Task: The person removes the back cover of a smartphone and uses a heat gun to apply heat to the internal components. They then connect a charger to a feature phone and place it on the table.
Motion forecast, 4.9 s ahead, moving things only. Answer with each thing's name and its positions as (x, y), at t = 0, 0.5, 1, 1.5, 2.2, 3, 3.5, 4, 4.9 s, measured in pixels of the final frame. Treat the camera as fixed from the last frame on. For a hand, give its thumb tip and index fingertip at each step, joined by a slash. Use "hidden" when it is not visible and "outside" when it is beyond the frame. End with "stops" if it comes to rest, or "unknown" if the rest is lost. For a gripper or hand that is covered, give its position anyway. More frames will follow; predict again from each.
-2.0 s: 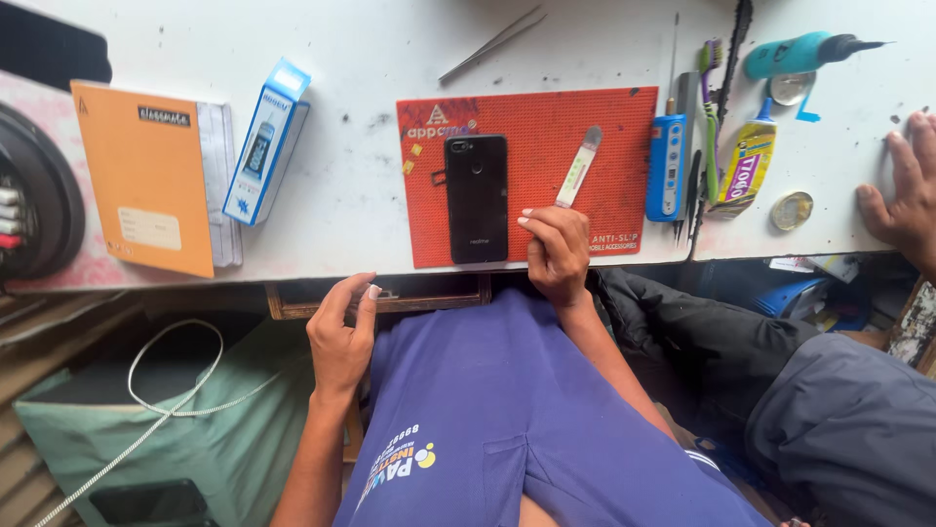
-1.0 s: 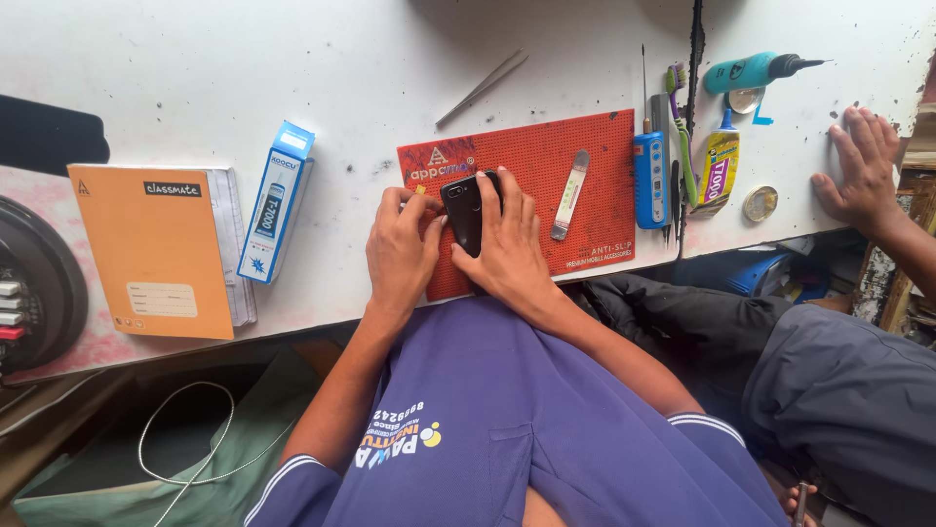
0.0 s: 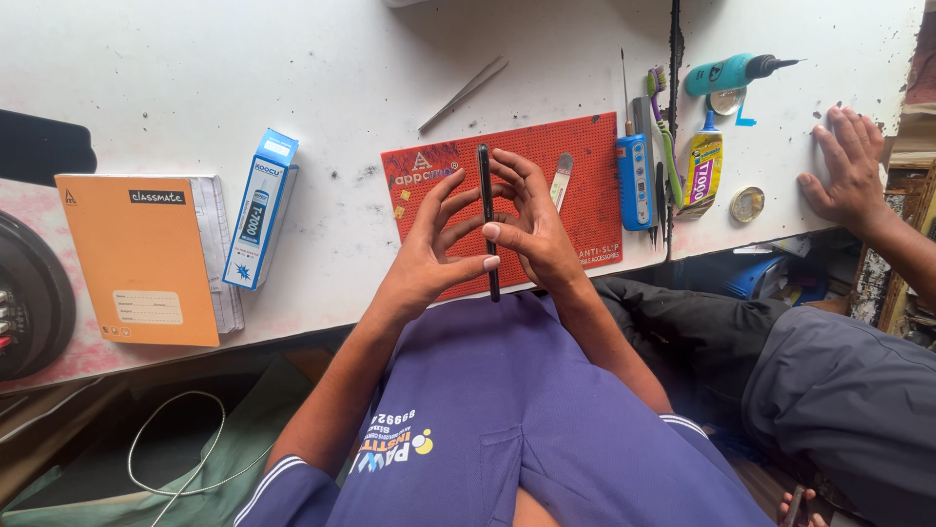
black smartphone body: (488, 222) (482, 244) (471, 284) (485, 290) (486, 295) (474, 282) (472, 276) (475, 277) (479, 248)
phone back cover, black outside and grey inside: (491, 220) (485, 243) (476, 284) (488, 290) (490, 295) (501, 258) (503, 269) (509, 263) (497, 220)
left hand: (493, 265)/(459, 170) (462, 233)/(443, 153) (479, 268)/(478, 208) (496, 279)/(496, 215) (495, 267)/(501, 218) (478, 261)/(479, 211) (469, 258)/(477, 209) (489, 291)/(487, 208) (503, 260)/(477, 177)
right hand: (486, 231)/(498, 153) (477, 258)/(493, 170) (498, 249)/(487, 205) (497, 246)/(502, 221) (504, 246)/(506, 224) (524, 253)/(527, 240) (529, 250)/(533, 250) (537, 245)/(544, 244) (498, 278)/(506, 199)

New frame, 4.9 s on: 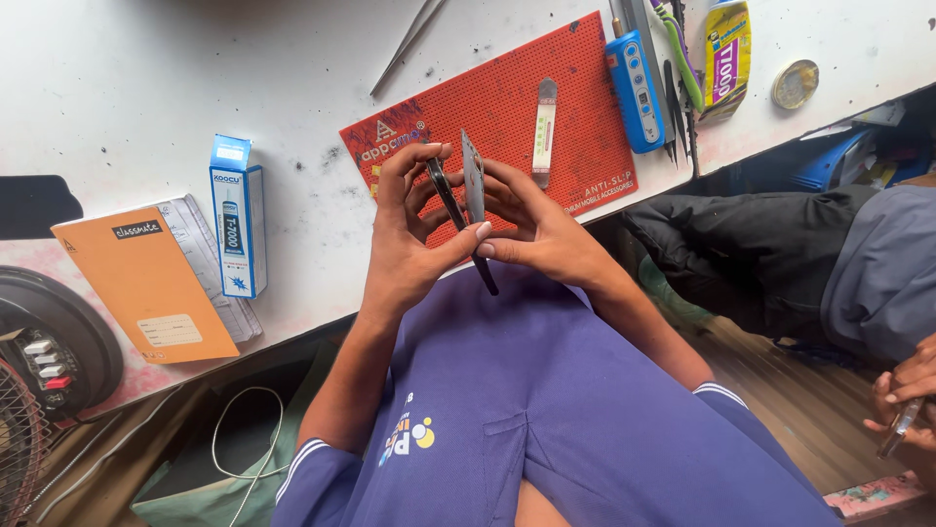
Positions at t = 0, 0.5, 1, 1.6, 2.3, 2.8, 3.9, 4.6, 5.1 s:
black smartphone body: (459, 224) (455, 237) (446, 233) (438, 231) (392, 224) (363, 233) (328, 240) (389, 220) (414, 208)
phone back cover, black outside and grey inside: (474, 187) (481, 209) (487, 208) (495, 203) (545, 185) (528, 144) (488, 129) (483, 136) (481, 133)
small black SIM tray: (415, 176) (415, 176) (415, 176) (415, 176) (415, 176) (415, 176) (412, 205) (458, 143) (458, 143)
left hand: (484, 232)/(433, 149) (480, 257)/(433, 175) (469, 252)/(410, 178) (459, 247)/(395, 181) (394, 235)/(313, 188) (292, 254)/(300, 153) (297, 232)/(306, 202) (372, 202)/(361, 184) (395, 204)/(376, 172)
right hand: (485, 252)/(480, 161) (488, 268)/(481, 181) (484, 264)/(490, 174) (496, 253)/(496, 168) (545, 219)/(528, 160) (587, 148)/(546, 123) (423, 206)/(425, 190) (490, 189)/(512, 124) (490, 181)/(514, 130)

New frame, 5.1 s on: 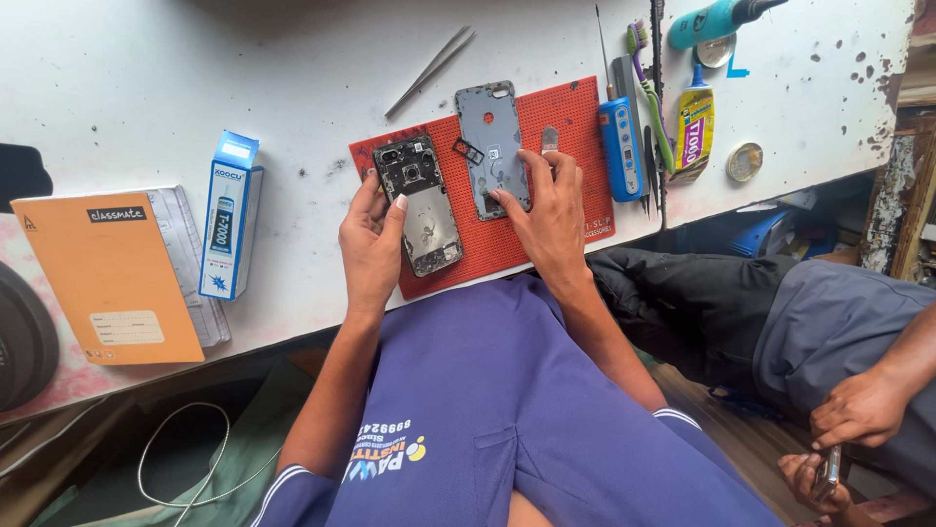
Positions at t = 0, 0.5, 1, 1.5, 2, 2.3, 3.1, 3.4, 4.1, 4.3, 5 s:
phone back cover, black outside and grey inside: (493, 151) (493, 173) stops
dark grey pen-shaped electric screwdriver: (630, 114) (630, 114) (630, 114) (640, 102) (580, 119) (475, 117) (474, 120) (477, 118) (462, 113) (457, 114) (445, 130)
left hand: (402, 199)/(387, 165) (417, 202)/(391, 154) (415, 203)/(384, 165) (383, 193)/(379, 174) (371, 195)/(371, 186) (367, 195)/(366, 183) (369, 194)/(370, 181) (370, 193)/(369, 181) stops
right hand: (493, 196)/(524, 153) (551, 217)/(558, 202) (642, 131)/(652, 109) (646, 133)/(660, 98) (558, 137)/(586, 95) (466, 133)/(479, 105) (464, 140)/(479, 112) (464, 135)/(484, 107) (453, 129)/(460, 92) (449, 127)/(455, 95) (437, 139)/(444, 110)

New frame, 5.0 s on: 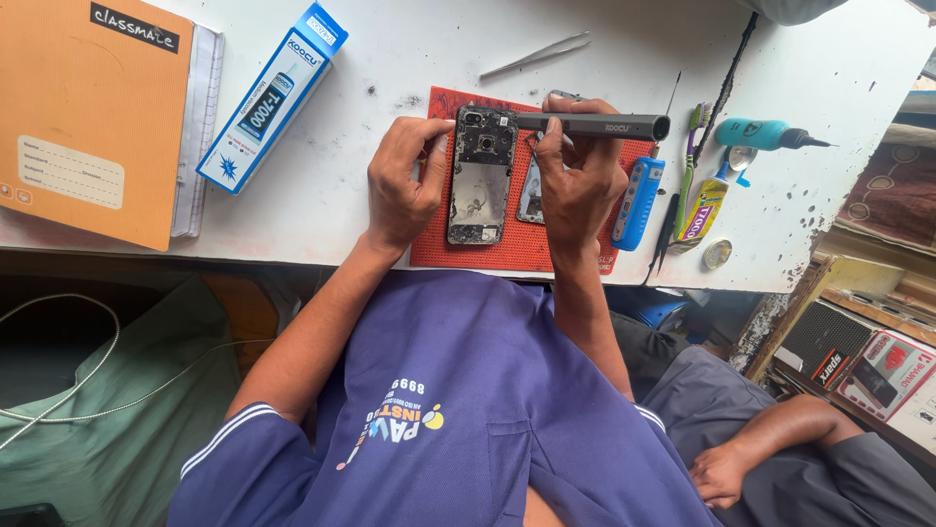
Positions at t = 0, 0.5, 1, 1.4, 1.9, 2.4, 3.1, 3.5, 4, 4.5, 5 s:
dark grey pen-shaped electric screwdriver: (592, 124) (590, 126) (595, 119) (597, 117) (592, 124) (594, 127) (600, 121) (601, 124) stops
left hand: (441, 137)/(447, 126) (441, 138)/(447, 127) (440, 137)/(446, 128) (440, 138)/(446, 127) (437, 139)/(443, 128) (437, 140)/(446, 127) (440, 141)/(448, 128) (452, 166)/(449, 153) (443, 248)/(458, 218) (478, 241)/(485, 216) (498, 142)/(491, 129)
right hand: (551, 123)/(576, 101) (549, 123)/(570, 103) (557, 117)/(569, 103) (555, 112)/(563, 107) (550, 120)/(558, 111) (553, 122)/(559, 108) (557, 124)/(565, 103) (558, 124)/(564, 105) (562, 120)/(569, 105) stops

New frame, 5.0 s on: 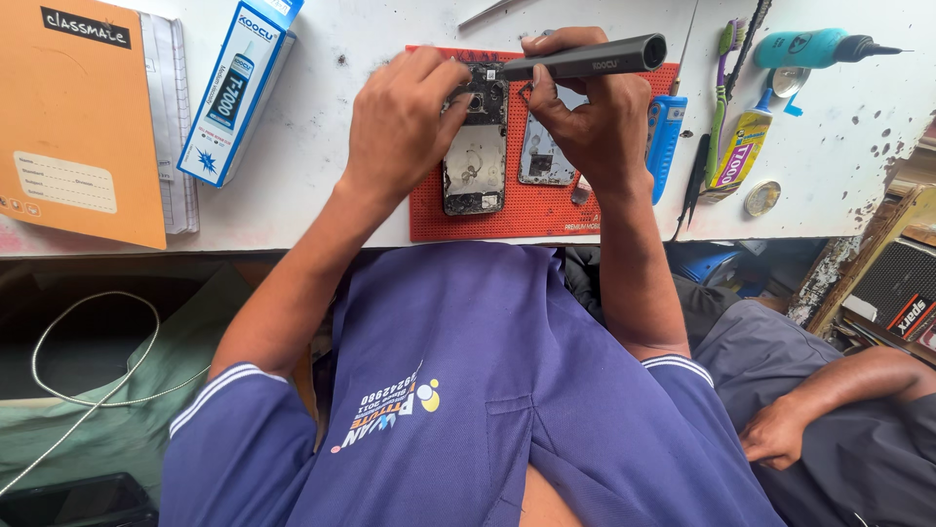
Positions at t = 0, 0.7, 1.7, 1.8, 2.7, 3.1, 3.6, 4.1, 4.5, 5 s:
dark grey pen-shaped electric screwdriver: (581, 62) (598, 66) (691, 178) (658, 199) (641, 212) (579, 107) (572, 80) (549, 79) stops
left hand: (470, 99)/(458, 85) (493, 69)/(493, 58) (560, 99)/(556, 93) (536, 124)/(529, 116) (503, 154)/(506, 127) (413, 133)/(421, 115) (412, 134)/(415, 117) (409, 131)/(412, 115) (411, 129)/(410, 116) (464, 94)/(455, 83)
right hand: (536, 69)/(541, 48) (551, 71)/(552, 50) (657, 165)/(670, 151) (626, 187)/(638, 172) (610, 198)/(624, 182) (537, 105)/(548, 76) (528, 75)/(535, 51) (503, 79)/(507, 56) (507, 81)/(511, 59) (511, 80)/(517, 54)

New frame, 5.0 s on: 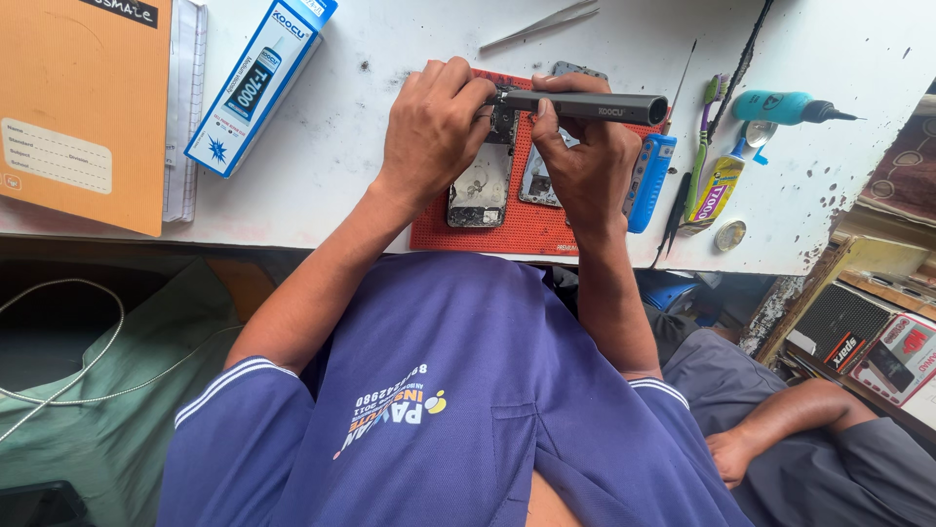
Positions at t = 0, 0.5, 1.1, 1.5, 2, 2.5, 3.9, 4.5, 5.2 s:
dark grey pen-shaped electric screwdriver: (582, 105) (586, 106) (602, 144) (597, 148) (590, 157) (591, 156) (594, 152) (567, 146) (572, 146)
left hand: (489, 110)/(483, 99) (493, 95)/(490, 93) (492, 90)/(488, 81) (516, 99)/(509, 81) (571, 122)/(570, 100) (522, 93)/(513, 81) (488, 210)/(487, 203) (549, 203)/(558, 192) (513, 226)/(499, 229)
right hand: (542, 103)/(552, 80) (544, 104)/(554, 82) (563, 138)/(571, 120) (557, 140)/(568, 121) (550, 147)/(564, 130) (553, 147)/(561, 127) (555, 144)/(564, 123) (528, 145)/(532, 124) (531, 142)/(538, 124)

